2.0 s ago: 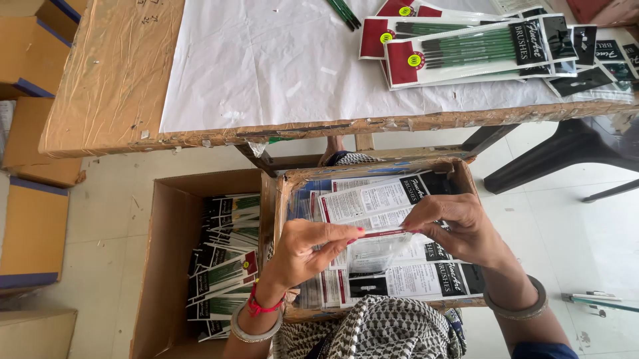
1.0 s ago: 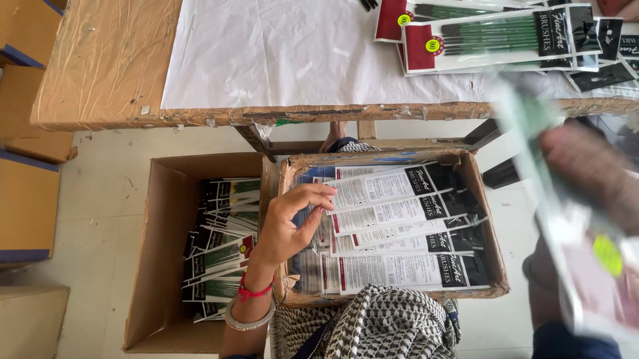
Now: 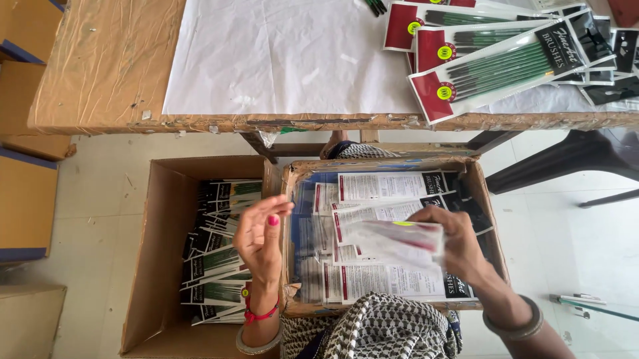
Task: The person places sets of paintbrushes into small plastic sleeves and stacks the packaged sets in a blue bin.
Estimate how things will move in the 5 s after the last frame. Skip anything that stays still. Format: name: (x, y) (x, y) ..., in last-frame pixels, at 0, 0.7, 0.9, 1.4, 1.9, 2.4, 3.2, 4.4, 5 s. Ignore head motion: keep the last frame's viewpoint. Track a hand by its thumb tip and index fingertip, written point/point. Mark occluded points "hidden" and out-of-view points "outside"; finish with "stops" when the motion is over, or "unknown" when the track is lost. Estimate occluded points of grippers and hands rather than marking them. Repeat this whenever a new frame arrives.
Fine Art paintbrush packet: (399, 242) (599, 211) (633, 226) outside outside outside outside stops
Fine Art paintbrush packet: hidden (400, 213) (400, 213) (400, 213) (400, 213) (400, 213) (400, 213) (389, 233) (391, 234)
left hand: (280, 214)/(280, 202) (359, 203)/(354, 179) (366, 225)/(366, 192) (363, 224)/(364, 188) (364, 222)/(363, 187) (364, 224)/(362, 189) (362, 221)/(358, 189) (389, 239)/(380, 229) (403, 233)/(394, 198)
right hand: (411, 230)/(407, 223) (576, 237)/(575, 230) (620, 244)/outside outside outside outside (471, 184)/(461, 171) (381, 254)/(377, 240) (383, 256)/(380, 248)

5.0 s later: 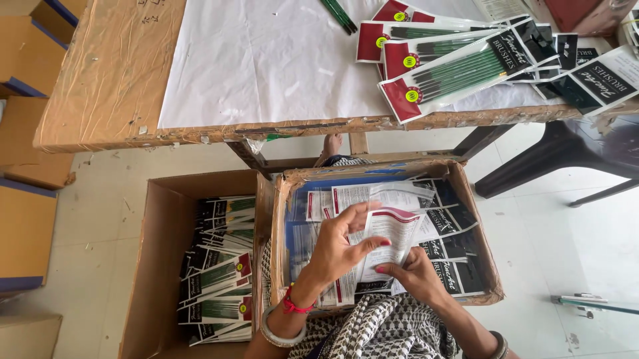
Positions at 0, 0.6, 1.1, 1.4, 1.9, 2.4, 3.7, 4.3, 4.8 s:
Fine Art paintbrush packet: (384, 244) (392, 251) (388, 251) (386, 253) (381, 262) (484, 281) (500, 48) stops
Fine Art paintbrush packet: hidden hidden hidden hidden hidden (394, 228) (346, 225) (369, 288) (423, 284)
left hand: (391, 239)/(381, 207) (392, 218)/(398, 200) (376, 222)/(385, 203) (369, 227)/(373, 220) (351, 240)/(362, 238) (338, 214)/(343, 210) (387, 270)/(339, 216) unknown
right hand: (380, 268)/(376, 260) (397, 214)/(392, 195) (505, 194)/(496, 176) (412, 225)/(411, 220) (423, 235)/(416, 238) (430, 243)/(420, 218) (367, 265)/(364, 250) (386, 300)/(379, 281) (429, 293)/(426, 280)

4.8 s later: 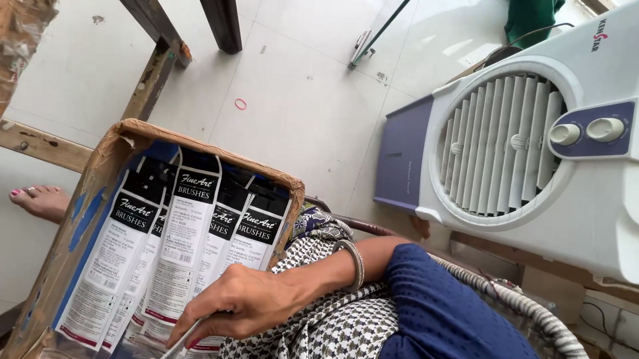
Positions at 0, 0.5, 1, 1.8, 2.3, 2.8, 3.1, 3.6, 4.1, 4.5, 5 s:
Fine Art paintbrush packet: (185, 341) outside outside outside outside outside outside outside hidden hidden hidden
right hand: (196, 345)/(179, 342) (133, 339)/(99, 311) outside outside (18, 132)/(53, 129) (86, 353)/(92, 348) outside outside outside (99, 293)/(68, 295) (108, 257)/(58, 272)

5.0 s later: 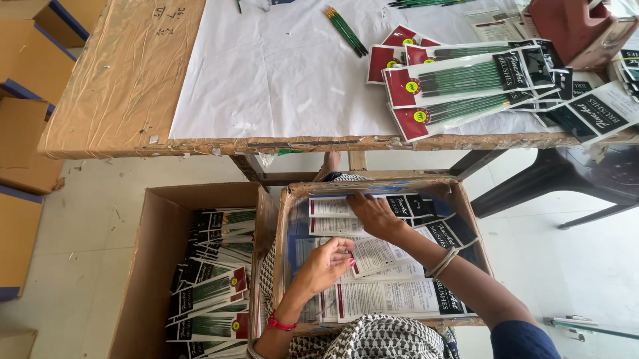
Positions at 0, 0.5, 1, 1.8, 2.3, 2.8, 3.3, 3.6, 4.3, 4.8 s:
Fine Art paintbrush packet: (364, 211) (351, 229) (380, 258) (394, 259) (386, 269) (385, 271) (382, 257) (504, 126) (469, 94) (469, 94)
left hand: (350, 263)/(351, 247) (345, 241)/(352, 234) (366, 219)/(379, 210) (377, 241)/(387, 223) (364, 248)/(367, 240) (350, 255)/(364, 256) (354, 238)/(354, 235) (323, 240)/(328, 242) (311, 238)/(314, 234) (379, 222)/(387, 211)
right hand: (369, 217)/(350, 199) (369, 266)/(379, 221) (408, 237)/(418, 218) (491, 209)/(489, 193) (413, 241)/(415, 237) (424, 249)/(418, 254) (390, 270)/(386, 237) (502, 131)/(501, 109) (386, 246)/(384, 250) (392, 255)/(405, 214)

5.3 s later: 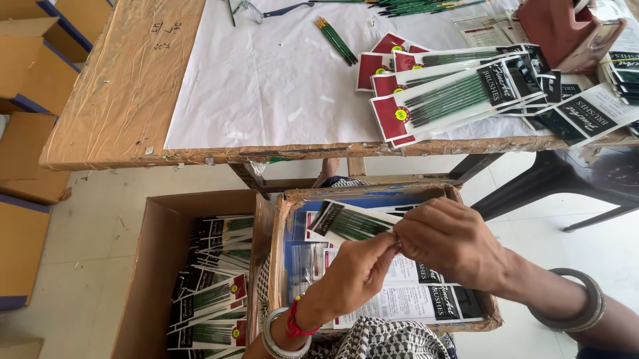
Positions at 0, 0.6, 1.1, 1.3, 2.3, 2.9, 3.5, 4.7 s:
Fine Art paintbrush packet: (359, 225) (382, 242) (402, 275) (404, 275) (433, 100) stops
Fine Art paintbrush packet: hidden hidden hidden hidden (361, 229) (361, 229) (360, 230) (381, 283)
left hand: (397, 253)/(401, 242) (388, 258)/(398, 239) (372, 276)/(383, 270) (370, 279)/(385, 277) (293, 254)/(300, 258) (291, 248)/(295, 249) (282, 252)/(288, 252) (375, 256)/(385, 241)
right hand: (399, 247)/(398, 225) (422, 255)/(421, 236) (452, 264)/(447, 266) (463, 271)/(451, 273) (396, 188)/(391, 172) (360, 237)/(360, 213) (358, 231)/(361, 220) (384, 277)/(388, 244)

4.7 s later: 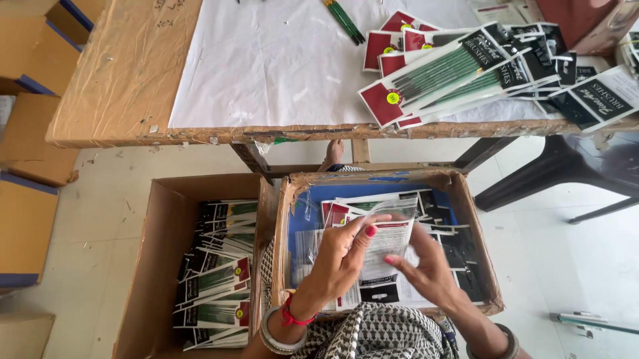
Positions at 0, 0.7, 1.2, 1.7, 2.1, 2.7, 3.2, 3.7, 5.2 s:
Fine Art paintbrush packet: (383, 249) (405, 263) (390, 256) (384, 263) (376, 257) (506, 132) (462, 75) stops
Fine Art paintbrush packet: hidden hidden hidden hidden hidden (394, 243) (390, 245) (379, 243) (392, 253)
left hand: (378, 229)/(388, 216) (402, 251)/(402, 248) (380, 235)/(385, 211) (360, 248)/(369, 236) (360, 249)/(367, 240) (329, 233)/(334, 233) (317, 234)/(322, 233) (367, 239)/(362, 205) (379, 234)/(388, 215)
right hand: (387, 254)/(391, 222) (404, 240)/(403, 225) (433, 243)/(426, 218) (420, 236)/(419, 238) (407, 247)/(408, 241) (507, 114)/(508, 90) (377, 251)/(373, 230) (379, 269)/(374, 260) (523, 173)/(521, 163)

